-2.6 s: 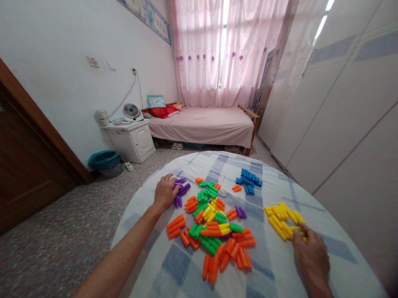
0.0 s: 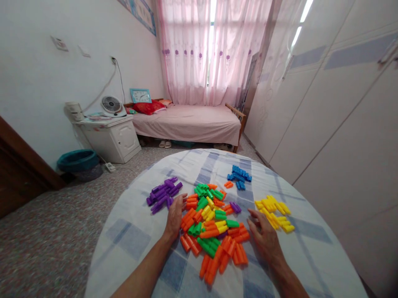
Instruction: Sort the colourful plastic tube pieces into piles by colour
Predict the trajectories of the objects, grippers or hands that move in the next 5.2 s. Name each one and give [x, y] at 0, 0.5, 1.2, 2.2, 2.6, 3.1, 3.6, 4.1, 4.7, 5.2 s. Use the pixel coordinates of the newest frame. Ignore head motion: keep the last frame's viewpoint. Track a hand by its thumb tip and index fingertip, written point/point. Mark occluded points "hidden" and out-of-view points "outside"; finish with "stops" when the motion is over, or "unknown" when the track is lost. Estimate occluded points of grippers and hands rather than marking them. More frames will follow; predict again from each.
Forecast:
orange tube cluster: [239, 233] [239, 233] [239, 229] [240, 235] [261, 248] [277, 256] stops
orange triple tube piece: [240, 255] [240, 255] [240, 255] [240, 255] [240, 255] [240, 255] [242, 259] [256, 266] [283, 277] [283, 277]
short orange tube piece: [229, 245] [229, 245] [229, 245] [229, 245] [229, 245] [229, 245] [229, 245] [229, 245] [228, 249] [246, 244]
right hand: [249, 220]/[247, 211] [236, 210]/[236, 201] [232, 226]/[228, 216] [240, 244]/[237, 232] [263, 255]/[260, 245] [258, 239]/[253, 225] [239, 262]/[232, 238] [250, 263]/[240, 239] [239, 263]/[230, 241] [248, 252]/[242, 237]

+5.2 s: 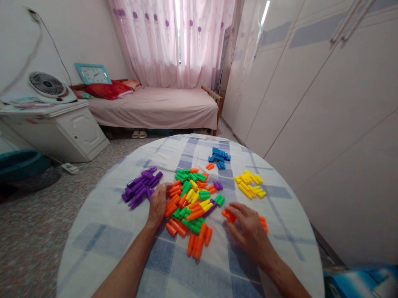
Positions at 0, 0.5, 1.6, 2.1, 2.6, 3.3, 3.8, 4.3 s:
short orange tube piece: [229, 215] [259, 213] stops
long purple tube piece: [210, 208] [210, 208] [211, 210] [171, 182] [133, 187] hidden hidden hidden
short purple tube piece: [218, 185] [218, 185] [218, 185] [218, 185] [218, 185] [218, 185] [205, 174] [138, 174]
left hand: [165, 185]/[173, 186] [165, 185]/[173, 186] [203, 215]/[205, 202] [169, 190]/[170, 180] [135, 184]/[137, 180] [219, 189]/[220, 181] [206, 177]/[207, 171] [141, 173]/[138, 175]
right hand: [231, 221]/[225, 210] [256, 211]/[253, 203] [219, 212]/[218, 209] unknown

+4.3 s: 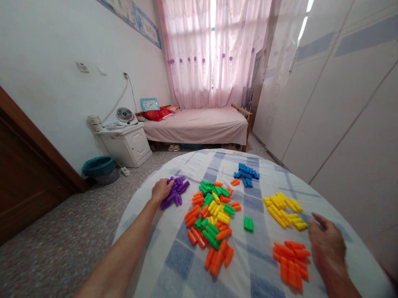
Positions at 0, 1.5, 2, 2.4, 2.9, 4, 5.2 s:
orange tube bunch: [225, 253] [225, 253] [227, 256] [275, 241] [309, 261] [316, 266] [316, 266]
long orange double tube piece: [214, 262] [214, 262] [214, 262] [214, 262] [214, 262] [267, 255] [269, 257]
orange single tube piece: [224, 234] [224, 234] [224, 234] [224, 234] [224, 234] [224, 234] [286, 249]
green stepped tube piece: [200, 224] [195, 219] [189, 222] [188, 222] [185, 224] stops
left hand: [173, 180]/[170, 182] [197, 225]/[202, 219] [195, 217]/[198, 211] stops
right hand: [311, 219]/[313, 215] [309, 217]/[312, 210] [231, 268]/[222, 242] [272, 248]/[270, 226] [300, 254]/[307, 240] [266, 261]/[264, 247] [279, 247]/[272, 234]

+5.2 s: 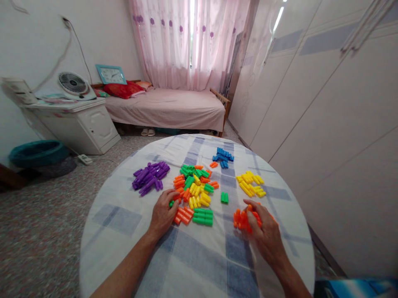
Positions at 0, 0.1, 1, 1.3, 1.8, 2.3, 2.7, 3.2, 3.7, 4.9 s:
wide orange tube block: [183, 216] [183, 216] [183, 216] [179, 216] [239, 215] [260, 231] [261, 233] [261, 236] [261, 236] hidden
wide green tube block: [203, 217] [203, 217] [203, 217] [210, 214] [226, 219] [227, 219] [228, 220] [195, 214] [195, 211] [195, 211]
green triple tube piece: hidden hidden hidden hidden hidden [186, 170] [186, 170] [186, 170] [186, 170] [183, 150]
left hand: [178, 199]/[181, 195] [178, 199]/[181, 194] [177, 199]/[181, 195] [177, 199]/[181, 195] [178, 199]/[181, 194] [178, 199]/[181, 194] [178, 199]/[181, 195] [179, 199]/[182, 193] [180, 186]/[185, 179] [183, 153]/[185, 150]
right hand: [248, 211]/[243, 203] [252, 220]/[246, 210] [194, 225]/[188, 215] [184, 221]/[181, 212] [240, 224]/[244, 208] [263, 239]/[267, 224] [234, 226]/[232, 211] [200, 220]/[198, 208] [205, 209]/[203, 202] [209, 199]/[206, 200]

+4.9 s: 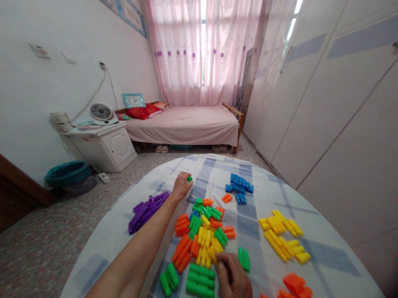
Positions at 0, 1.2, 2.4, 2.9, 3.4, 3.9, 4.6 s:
small orange tube piece: [220, 212] [220, 212] [221, 221] [260, 241] hidden hidden hidden
small orange double tube piece: [229, 233] [229, 233] [229, 233] [229, 233] [229, 233] [251, 245] hidden
left hand: [190, 183]/[192, 178] [184, 224]/[187, 217] stops
right hand: [220, 262]/[216, 261] [229, 204]/[227, 204] [224, 219]/[215, 214] [260, 252]/[256, 243] [256, 260]/[250, 246] [252, 252]/[250, 244] [226, 286]/[219, 269]

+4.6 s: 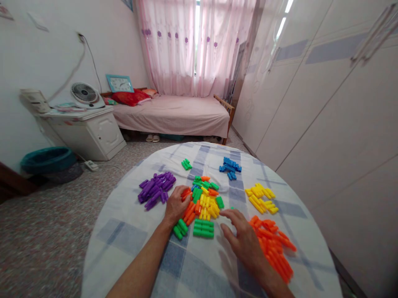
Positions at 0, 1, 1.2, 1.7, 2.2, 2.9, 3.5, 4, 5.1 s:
stacked orange tube bunch: [186, 195] [211, 214] [214, 218] stops
small green tube piece: hidden [200, 182] [200, 182] [199, 179] [197, 172] [195, 163] stops
small green tube piece: hidden hidden hidden hidden [196, 183] [197, 181] [181, 160] stops
left hand: [188, 195]/[190, 189] [214, 220]/[219, 208] [207, 209]/[213, 201] [200, 182]/[202, 177] [192, 162]/[197, 159] [199, 185]/[202, 182] [183, 161]/[182, 158] [208, 188]/[210, 181] [216, 188]/[214, 186]
right hand: [225, 224]/[219, 215] [217, 226]/[218, 209] stops

